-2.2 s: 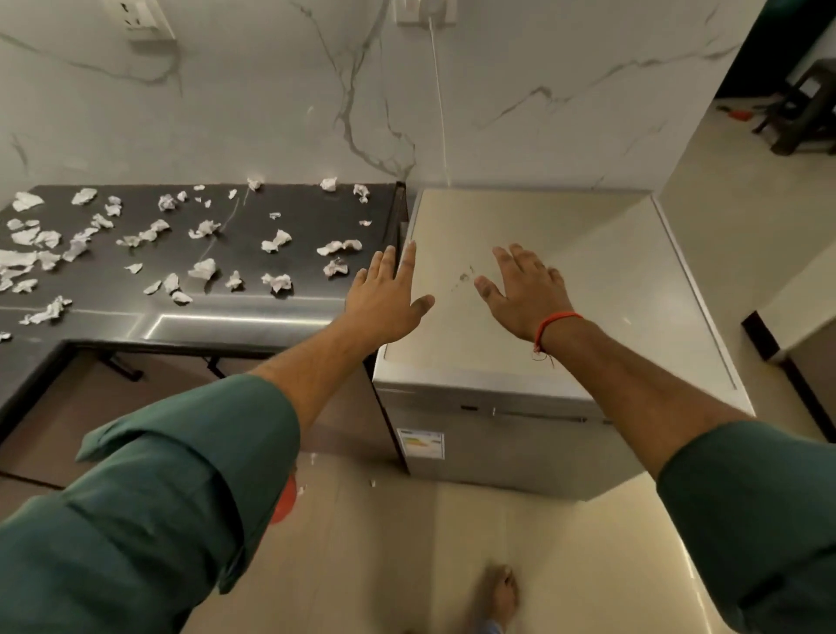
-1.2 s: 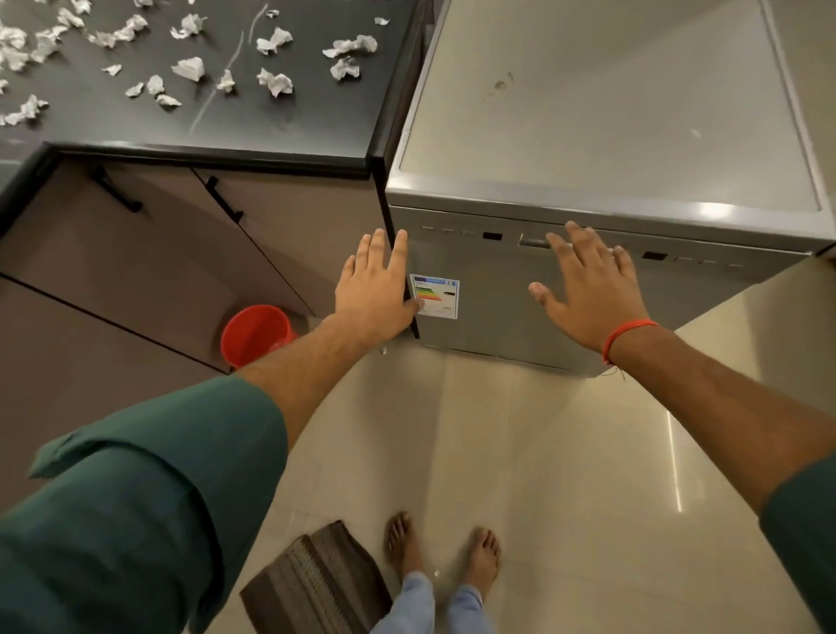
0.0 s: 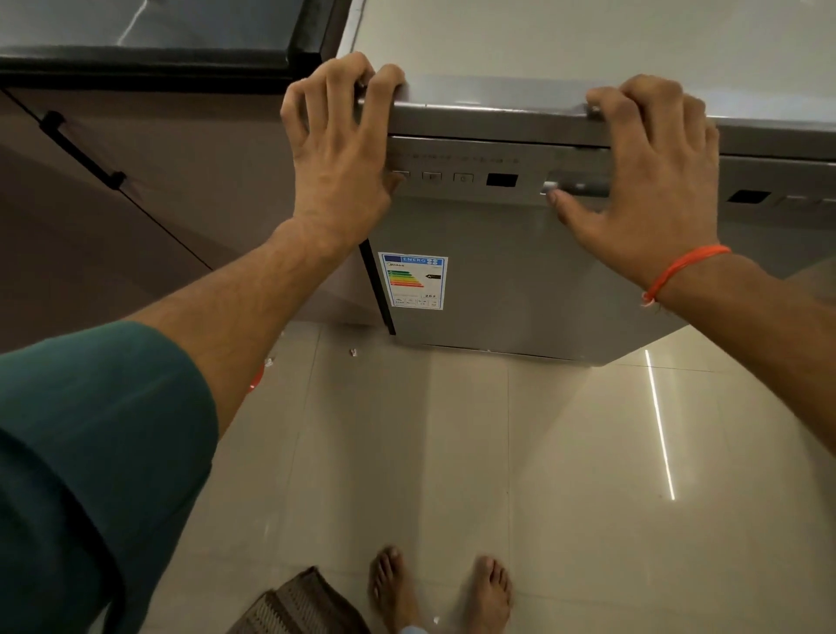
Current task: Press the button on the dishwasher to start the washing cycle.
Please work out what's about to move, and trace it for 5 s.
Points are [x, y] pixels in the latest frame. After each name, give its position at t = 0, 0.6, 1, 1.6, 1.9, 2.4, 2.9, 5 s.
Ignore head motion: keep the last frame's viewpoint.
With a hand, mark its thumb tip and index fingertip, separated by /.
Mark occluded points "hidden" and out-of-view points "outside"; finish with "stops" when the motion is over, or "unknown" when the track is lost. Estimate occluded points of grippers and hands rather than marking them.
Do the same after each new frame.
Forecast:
left hand: [400, 167]/[387, 77] [393, 156]/[387, 75] [398, 165]/[388, 74] [416, 193]/[391, 77] [428, 179]/[391, 81] [432, 164]/[393, 86] [432, 163]/[392, 85] unknown
right hand: [556, 184]/[600, 100] [543, 190]/[596, 105] [545, 194]/[595, 108] [552, 205]/[598, 109] [553, 203]/[599, 107] stops

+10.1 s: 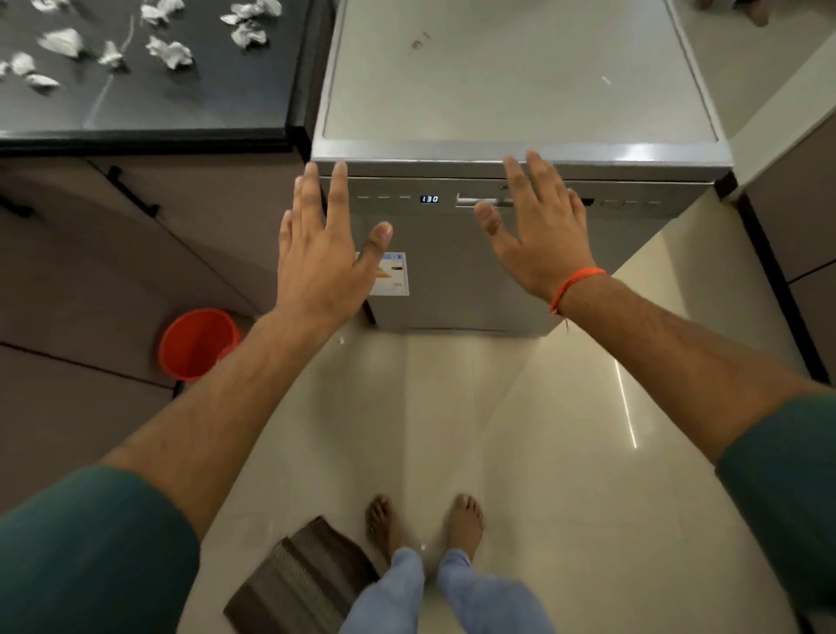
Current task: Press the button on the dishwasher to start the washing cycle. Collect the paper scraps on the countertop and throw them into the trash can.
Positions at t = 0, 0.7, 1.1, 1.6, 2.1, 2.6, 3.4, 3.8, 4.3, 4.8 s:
left hand: [386, 222]/[336, 163] [198, 125]/[50, 27] outside outside outside outside [109, 69]/[41, 24] [139, 65]/[72, 1] [140, 47]/outside [127, 43]/outside
right hand: [483, 204]/[512, 157] [337, 99]/[392, 19] [10, 5]/outside outside outside outside [140, 11]/[151, 6] outside outside outside

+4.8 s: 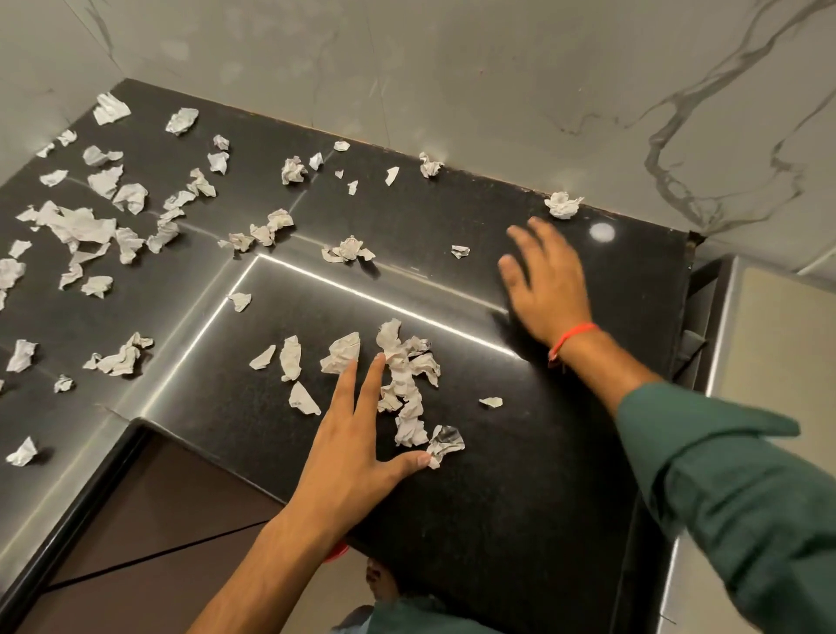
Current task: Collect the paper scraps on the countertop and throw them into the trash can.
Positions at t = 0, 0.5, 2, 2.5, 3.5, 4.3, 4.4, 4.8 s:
crumpled paper ball: [563, 205] [453, 257] hidden hidden hidden hidden hidden hidden
left hand: [431, 456]/[379, 350] [425, 415]/[370, 321] [255, 275]/[235, 253] [309, 253]/[301, 217] [308, 154]/[291, 138] [369, 177]/[365, 156] [361, 143]/[348, 140] [398, 225]/[414, 220]
right hand: [505, 258]/[514, 235] [454, 294]/[459, 262] [429, 282]/[429, 257] [429, 282]/[429, 257] [431, 277]/[426, 254] stops

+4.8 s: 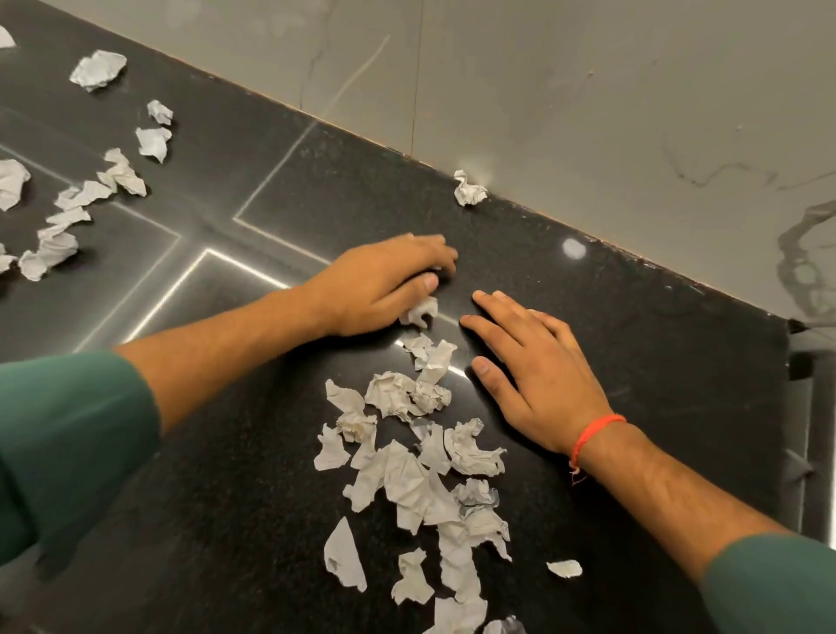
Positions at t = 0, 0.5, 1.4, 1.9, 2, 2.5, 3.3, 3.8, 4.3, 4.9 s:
bunch of crumpled paper scraps: [425, 477] [425, 477] [448, 490] [450, 532] [450, 532] [428, 528] [424, 453] [414, 414] [425, 394] [330, 438]
crumpled paper ball: [469, 191] [470, 216] hidden hidden hidden hidden hidden hidden hidden hidden
left hand: [432, 279]/[450, 269] [471, 212]/[469, 221] [393, 426]/[404, 383] [325, 523]/[297, 445] [344, 554]/[304, 471] [373, 577]/[303, 487] [436, 523]/[335, 448] [400, 451]/[374, 394] [381, 426]/[412, 411] [220, 538]/[265, 523]
right hand: [480, 356]/[467, 315] [484, 353]/[469, 314] [496, 338]/[463, 321] [606, 535]/[587, 447] [564, 564]/[567, 471] [533, 551]/[526, 468] [488, 445]/[504, 377] [432, 442]/[405, 408] [446, 404]/[426, 392] [277, 498]/[247, 496]

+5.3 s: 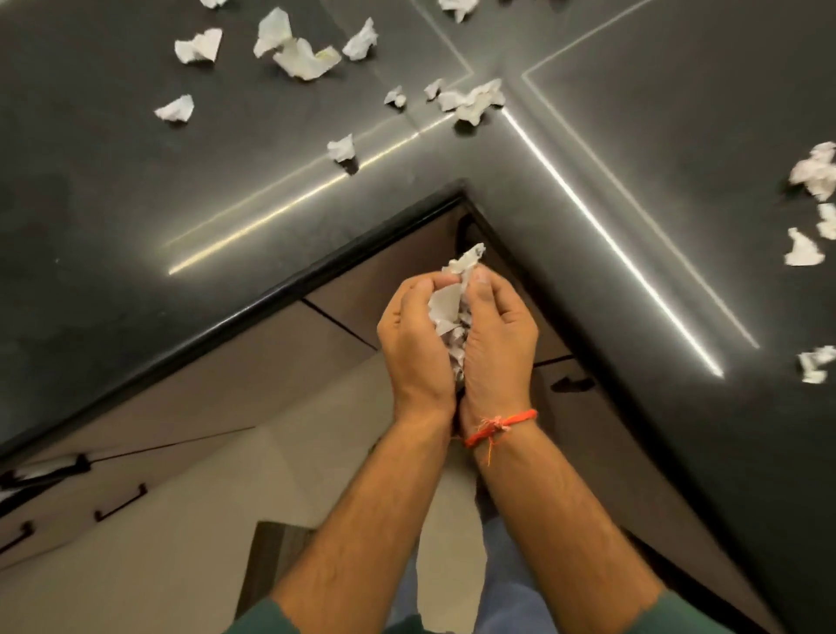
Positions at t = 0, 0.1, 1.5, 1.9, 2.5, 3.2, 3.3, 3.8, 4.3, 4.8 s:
bunch of crumpled paper scraps: [452, 311] [436, 341] [440, 370] stops
small wad of paper scraps: [816, 177] [816, 177] [816, 177] [816, 177] [816, 177] outside outside outside outside outside
small crumpled paper scrap: hidden hidden hidden hidden hidden hidden hidden outside [798, 236] [752, 249]
left hand: [435, 291]/[459, 291] [410, 322]/[429, 320] [393, 341]/[416, 351] [395, 282]/[421, 265] outside/[798, 216] [832, 173]/[770, 135] [830, 171]/[766, 138] [810, 229]/[798, 174] [823, 219]/[809, 222] [718, 232]/[725, 241]
right hand: [471, 279]/[454, 274] [439, 313]/[423, 308] unknown

